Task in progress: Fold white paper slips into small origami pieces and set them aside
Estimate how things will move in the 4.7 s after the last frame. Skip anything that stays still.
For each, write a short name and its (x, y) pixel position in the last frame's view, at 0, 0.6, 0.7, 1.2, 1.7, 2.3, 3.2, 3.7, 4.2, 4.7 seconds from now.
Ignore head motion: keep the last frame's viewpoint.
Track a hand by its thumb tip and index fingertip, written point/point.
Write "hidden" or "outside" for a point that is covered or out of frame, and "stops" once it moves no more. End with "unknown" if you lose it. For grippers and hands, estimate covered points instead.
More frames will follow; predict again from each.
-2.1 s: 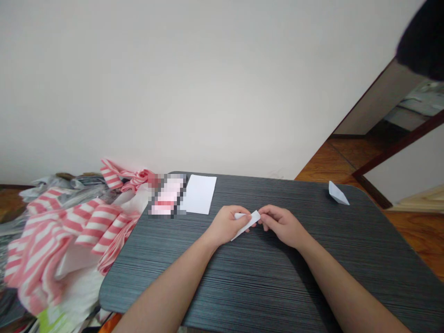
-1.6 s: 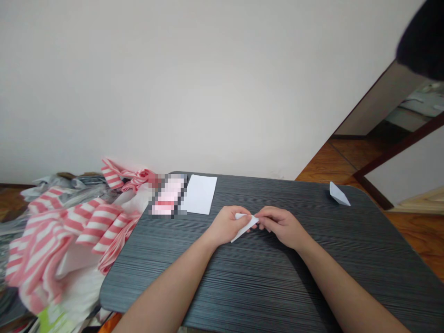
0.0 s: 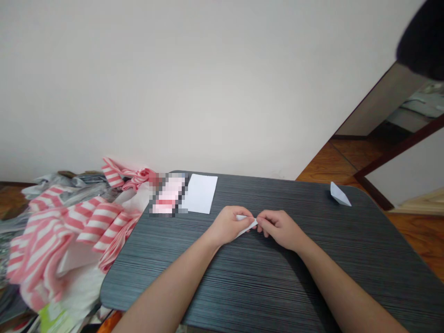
small folded white paper: (249, 225) (244, 234) (244, 233) (246, 231) (246, 231) (244, 231) (251, 206) (254, 216) stops
left hand: (253, 219)/(255, 223) (254, 220)/(254, 229) (254, 220)/(255, 229) (254, 220)/(256, 228) (253, 221)/(256, 228) (251, 217)/(253, 224) (255, 217)/(254, 217) (252, 229)/(257, 232) (252, 215)/(255, 211) (253, 218)/(257, 215)
right hand: (260, 219)/(260, 229) (258, 222)/(260, 231) (258, 221)/(258, 230) (260, 219)/(260, 228) (259, 220)/(260, 228) (266, 215)/(257, 211) (259, 222)/(257, 226) (266, 212)/(266, 207) (267, 212)/(269, 205) (264, 214)/(263, 215)

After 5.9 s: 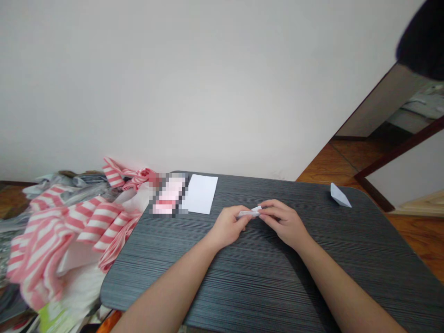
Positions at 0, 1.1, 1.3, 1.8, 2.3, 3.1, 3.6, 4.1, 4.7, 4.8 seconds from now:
right hand: (264, 217)/(257, 213) (265, 213)/(261, 217) (264, 215)/(260, 218) (262, 217)/(259, 218) (261, 216)/(261, 222) (260, 219)/(261, 227) (260, 219)/(262, 227) (259, 219)/(256, 220) stops

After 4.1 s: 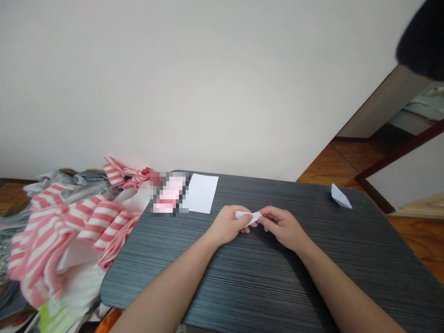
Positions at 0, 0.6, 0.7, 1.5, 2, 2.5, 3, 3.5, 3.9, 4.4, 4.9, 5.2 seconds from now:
small folded white paper: (250, 218) (249, 219) (249, 219) (247, 228) (247, 229) (248, 229) (249, 228) (253, 221) (254, 221) (255, 218) (258, 218) (259, 221)
left hand: (253, 216)/(257, 221) (253, 215)/(257, 220) (254, 216)/(257, 221) (255, 220)/(256, 224) (255, 221)/(258, 228) (256, 219)/(258, 226) (256, 219)/(257, 228) (255, 215)/(257, 223) (255, 215)/(256, 222) (254, 214)/(252, 216) (257, 221)/(258, 211) (258, 222)/(258, 217)
right hand: (260, 219)/(257, 221) (263, 219)/(259, 221) (263, 219)/(259, 222) (262, 218)/(257, 221) (261, 220)/(260, 230) (261, 220)/(260, 228) (262, 220)/(261, 229) (267, 214)/(268, 224) (266, 215)/(269, 225) (262, 219)/(263, 227) (264, 215)/(262, 218) (263, 217)/(262, 217)

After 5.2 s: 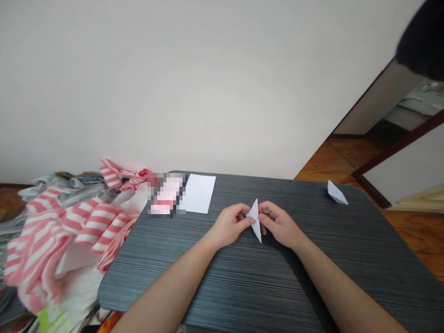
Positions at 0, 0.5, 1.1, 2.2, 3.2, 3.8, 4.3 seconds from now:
right hand: (258, 215)/(257, 215) (255, 220)/(253, 217) (258, 219)/(253, 215) (259, 217)/(254, 209) (262, 218)/(251, 208) (261, 214)/(261, 223) (260, 213)/(263, 226)

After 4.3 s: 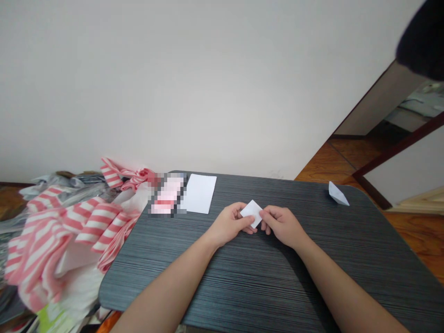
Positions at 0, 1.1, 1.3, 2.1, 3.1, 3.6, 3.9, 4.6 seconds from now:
small folded white paper: (253, 214) (252, 217) (254, 220) (258, 223) (252, 214) stops
left hand: (256, 219)/(256, 213) (257, 223)/(255, 221) (259, 226)/(257, 226) (259, 229)/(257, 229) (256, 219)/(255, 218) (251, 210)/(256, 218) stops

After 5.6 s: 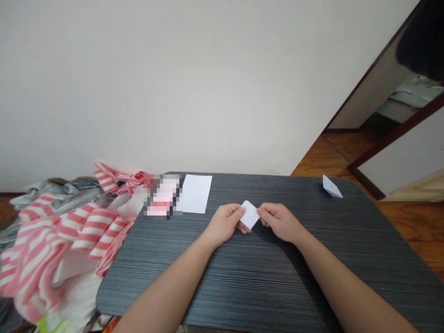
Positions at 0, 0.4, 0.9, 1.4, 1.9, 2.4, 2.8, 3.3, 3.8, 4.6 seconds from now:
left hand: (247, 208)/(253, 215) (245, 207)/(252, 213) (249, 213)/(251, 220) (247, 210)/(251, 218) (247, 210)/(254, 219) (247, 210)/(256, 218) (256, 222)/(257, 217) (251, 213)/(255, 218) (249, 212)/(254, 219) (246, 207)/(252, 213)
right hand: (259, 211)/(264, 224) (259, 211)/(264, 223) (257, 215)/(260, 223) (254, 222)/(251, 218) (256, 216)/(255, 220) (258, 212)/(257, 219) (259, 209)/(260, 215) (258, 210)/(254, 205) (257, 211)/(258, 218) (257, 210)/(261, 220)

